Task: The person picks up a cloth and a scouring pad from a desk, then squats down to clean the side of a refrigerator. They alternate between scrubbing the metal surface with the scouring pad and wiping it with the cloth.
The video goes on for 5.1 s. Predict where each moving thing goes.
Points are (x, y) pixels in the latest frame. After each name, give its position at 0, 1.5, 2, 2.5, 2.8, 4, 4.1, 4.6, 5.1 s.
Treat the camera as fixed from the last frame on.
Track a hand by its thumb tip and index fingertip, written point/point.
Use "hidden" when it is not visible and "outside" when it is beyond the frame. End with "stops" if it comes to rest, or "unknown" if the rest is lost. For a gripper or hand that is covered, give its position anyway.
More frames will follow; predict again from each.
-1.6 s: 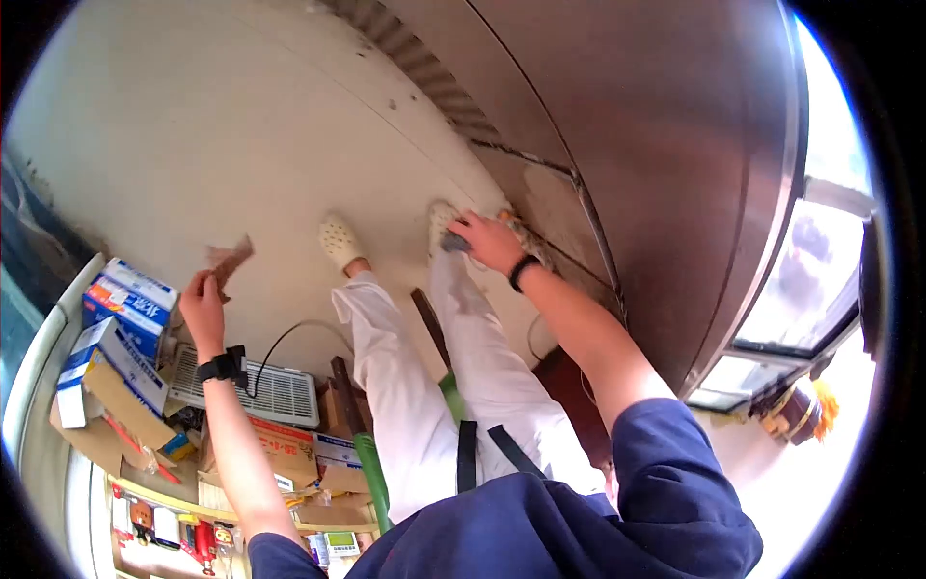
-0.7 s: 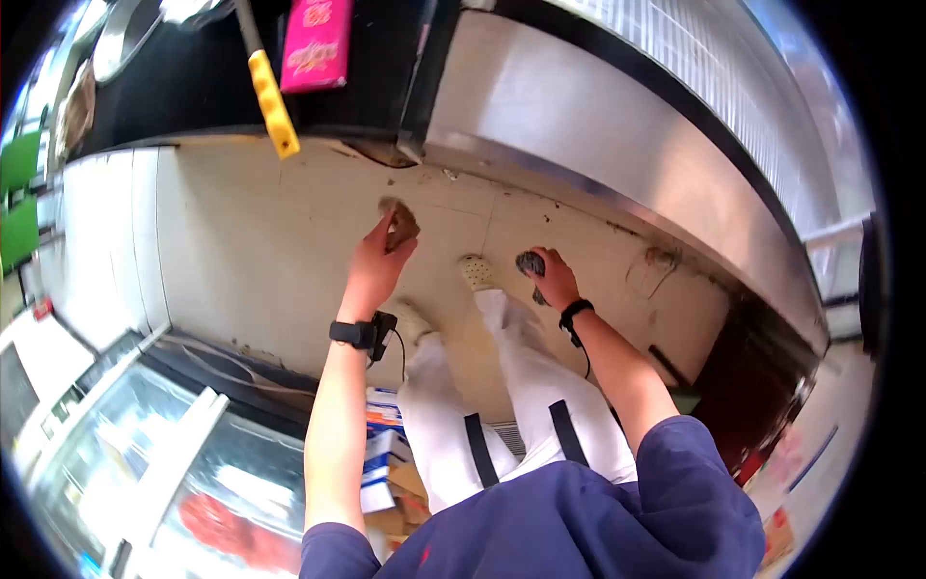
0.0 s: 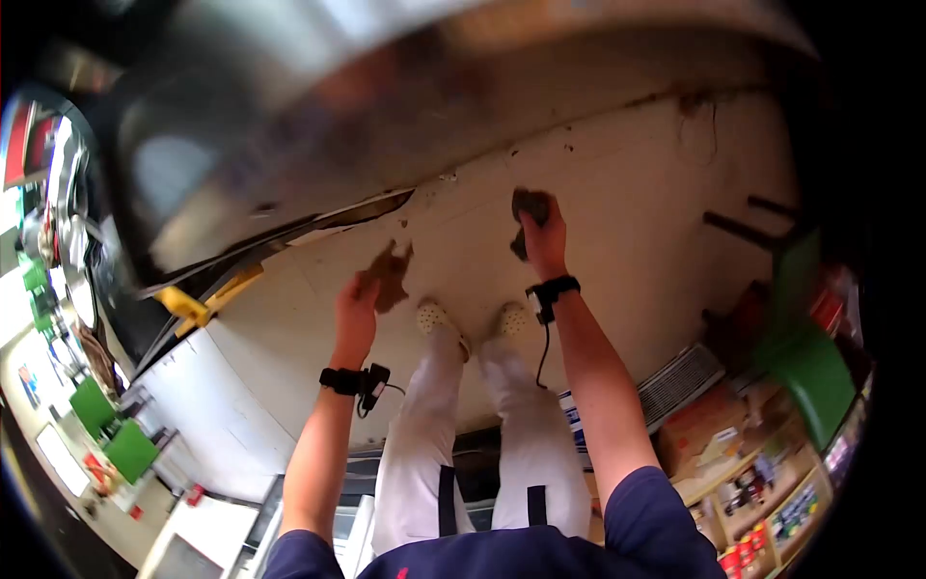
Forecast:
pinkish-brown cloth: (388, 275) (451, 166) (443, 170) (460, 173) (461, 178) (479, 152) (479, 155) (486, 152) (489, 155)
steel wool scouring pad: (528, 211) (550, 123) (493, 139) (469, 146) (562, 117) (511, 133) (571, 106) (516, 134) (496, 147)
left hand: (377, 278)/(384, 278) (474, 192)/(464, 168) (465, 198)/(452, 175) (475, 208)/(463, 172) (468, 216)/(457, 178) (501, 180)/(494, 152) (498, 182)/(490, 155) (507, 176)/(499, 149) (513, 184)/(503, 158)
right hand: (524, 210)/(534, 193) (545, 125)/(560, 116) (504, 140)/(517, 128) (466, 154)/(473, 146) (542, 121)/(558, 118) (512, 137)/(527, 129) (562, 116)/(577, 110) (521, 140)/(536, 130) (486, 154)/(499, 144)

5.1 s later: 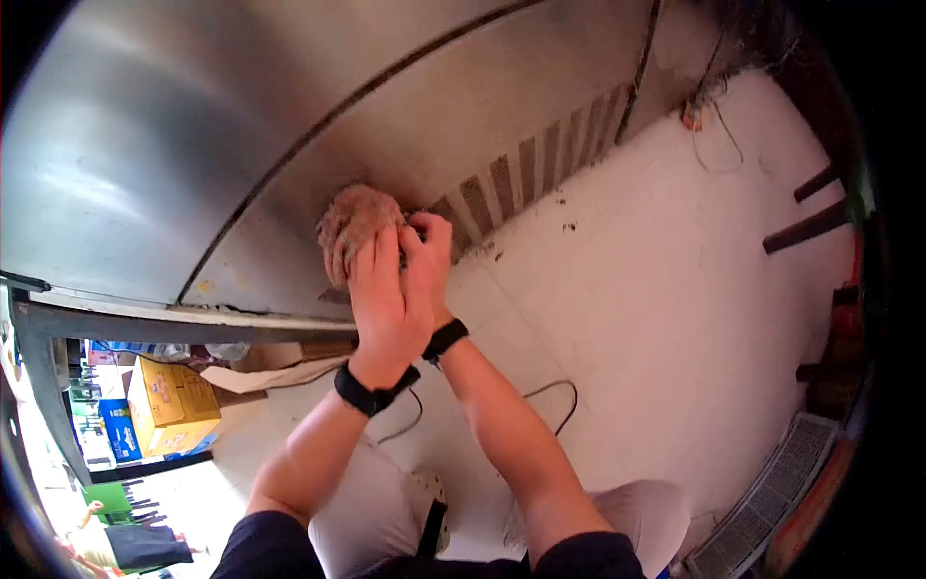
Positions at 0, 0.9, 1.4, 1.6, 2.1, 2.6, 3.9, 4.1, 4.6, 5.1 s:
pinkish-brown cloth: (356, 221) (224, 337) (175, 375) (185, 362) (190, 339) (194, 324) (178, 340) (183, 341) (217, 321) (242, 303)
steel wool scouring pad: (414, 227) (344, 185) (231, 289) (299, 205) (364, 161) (291, 231) (228, 309) (255, 251) (375, 201) (429, 159)
left hand: (412, 262)/(390, 224) (283, 386)/(243, 337) (215, 383)/(186, 350) (218, 374)/(195, 342) (212, 364)/(181, 323) (232, 348)/(190, 318) (208, 349)/(170, 334) (202, 362)/(164, 338) (266, 356)/(211, 320) (305, 341)/(247, 296)
right hand: (404, 243)/(413, 220) (324, 207)/(329, 177) (254, 281)/(235, 275) (297, 227)/(282, 206) (337, 197)/(331, 174) (295, 246)/(278, 230) (250, 307)/(224, 299) (260, 278)/(240, 271) (366, 220)/(369, 197) (399, 187)/(413, 167)

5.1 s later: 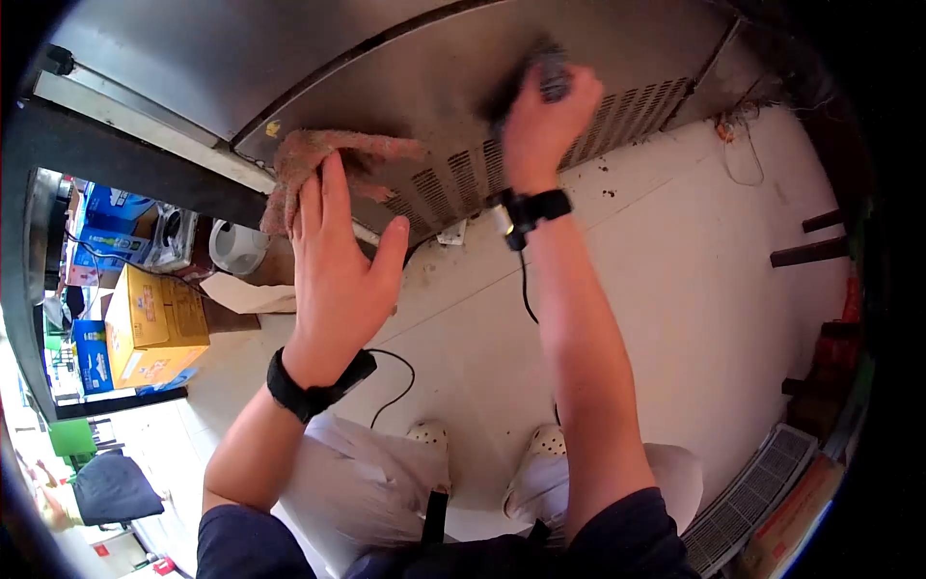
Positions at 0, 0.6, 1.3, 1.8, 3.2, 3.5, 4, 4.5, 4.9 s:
pinkish-brown cloth: (321, 159) (231, 171) (223, 187) (224, 190) (247, 175) (252, 165) (274, 147) (357, 143) (290, 152)
steel wool scouring pad: (550, 75) (358, 198) (293, 183) (351, 206) (431, 165) (396, 193) (414, 165) (497, 118) (599, 70)
left hand: (392, 220)/(330, 153) (240, 207)/(218, 167) (210, 205)/(181, 155) (203, 210)/(185, 159) (249, 198)/(193, 153) (255, 187)/(208, 141) (298, 172)/(216, 133) (377, 207)/(349, 151) (373, 200)/(321, 146)
right hand: (510, 93)/(533, 77) (382, 196)/(378, 178) (317, 183)/(306, 183) (349, 216)/(341, 210) (424, 170)/(449, 158) (405, 189)/(425, 179) (418, 175)/(438, 158) (481, 133)/(509, 121) (685, 43)/(682, 38)

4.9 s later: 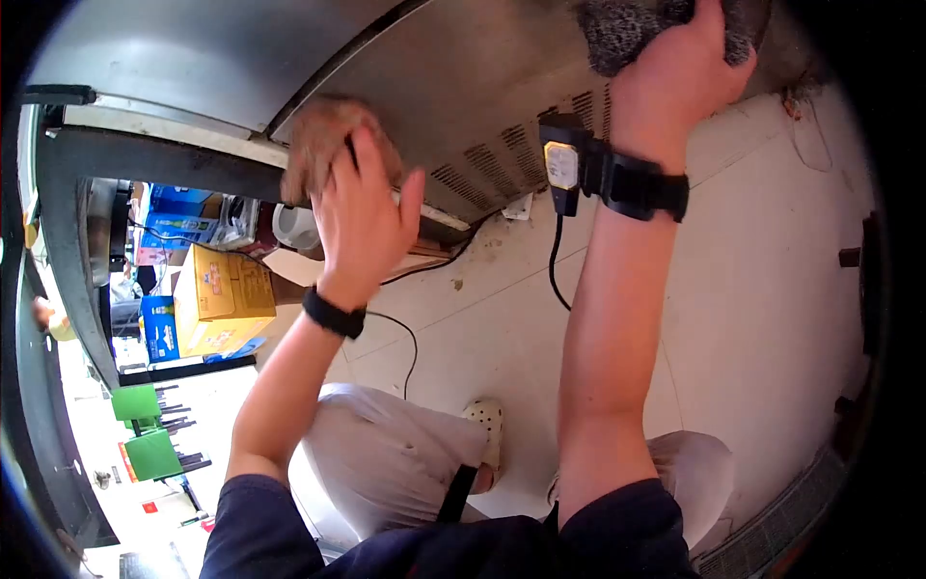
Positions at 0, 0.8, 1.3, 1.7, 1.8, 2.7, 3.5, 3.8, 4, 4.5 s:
pinkish-brown cloth: (333, 136) (416, 124) (450, 74) (545, 76) (555, 52) outside (553, 26) (382, 148) (390, 138) (378, 109)
steel wool scouring pad: (637, 32) (667, 61) (664, 86) (681, 108) (687, 116) (667, 168) (673, 121) (611, 93) (605, 111) (624, 130)
left hand: (421, 178)/(363, 129) (455, 183)/(437, 135) (475, 121)/(475, 61) (546, 117)/(563, 74) (559, 95)/(574, 52) (664, 19)/outside (571, 101)/(584, 30) (430, 188)/(405, 123) (448, 187)/(425, 116) (445, 160)/(418, 100)

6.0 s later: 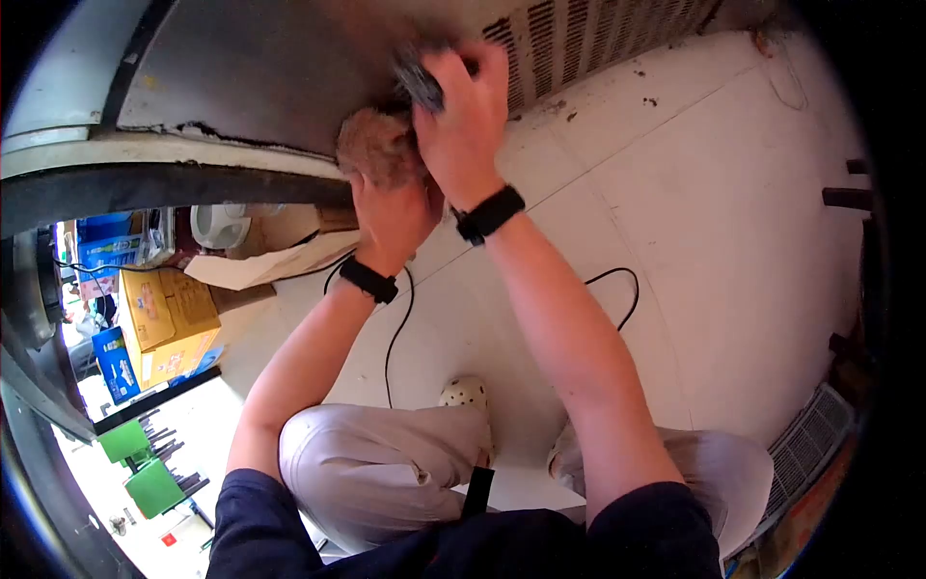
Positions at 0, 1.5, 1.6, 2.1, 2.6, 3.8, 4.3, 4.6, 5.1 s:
pinkish-brown cloth: (376, 143) (357, 151) (362, 151) (353, 148) (423, 91) (408, 215) (368, 219) (361, 226) (380, 221)
steel wool scouring pad: (420, 80) (411, 113) (423, 124) (395, 69) (495, 152) (428, 79) (367, 137) (352, 150) (403, 126)
left hand: (431, 175)/(406, 126) (404, 181)/(368, 137) (402, 177)/(368, 133) (403, 183)/(371, 135) (444, 141)/(429, 117) (441, 252)/(419, 206) (411, 254)/(384, 214) (418, 255)/(396, 216) (436, 261)/(408, 219)
right hand: (431, 101)/(433, 70) (420, 128)/(419, 104) (427, 135)/(426, 111) (414, 108)/(420, 76) (500, 169)/(510, 143) (416, 97)/(451, 57) (379, 152)/(372, 123) (361, 159)/(361, 133) (368, 146)/(389, 129)

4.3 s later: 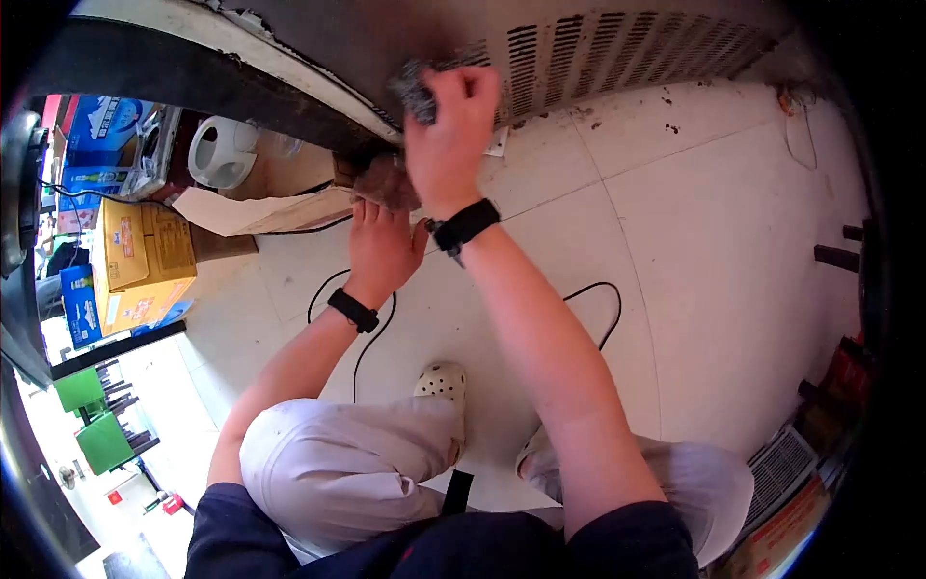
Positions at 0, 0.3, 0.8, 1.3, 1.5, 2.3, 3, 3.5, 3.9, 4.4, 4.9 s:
pinkish-brown cloth: (383, 181) (375, 186) (395, 185) (362, 174) (355, 153) (328, 139) (329, 141) (335, 154) (326, 164) (296, 167) (292, 162)
steel wool scouring pad: (415, 90) (397, 99) (453, 88) (391, 115) (409, 115) (412, 128) (405, 120) (397, 119) (413, 135) (313, 96) (245, 28)
left hand: (421, 225)/(402, 179) (428, 227)/(413, 183) (445, 237)/(425, 188) (401, 208)/(385, 163) (383, 194)/(366, 144) (368, 164)/(332, 118) (369, 169)/(333, 123) (376, 188)/(347, 143) (367, 191)/(337, 146) (344, 196)/(307, 150) (342, 194)/(302, 148)
right hand: (422, 109)/(427, 75) (404, 111)/(414, 83) (411, 100)/(438, 87) (407, 122)/(421, 100) (416, 121)/(427, 104) (419, 137)/(416, 125) (412, 121)/(405, 113) (411, 129)/(406, 114) (418, 144)/(415, 121) (327, 99)/(299, 69) (272, 58)/(248, 42)

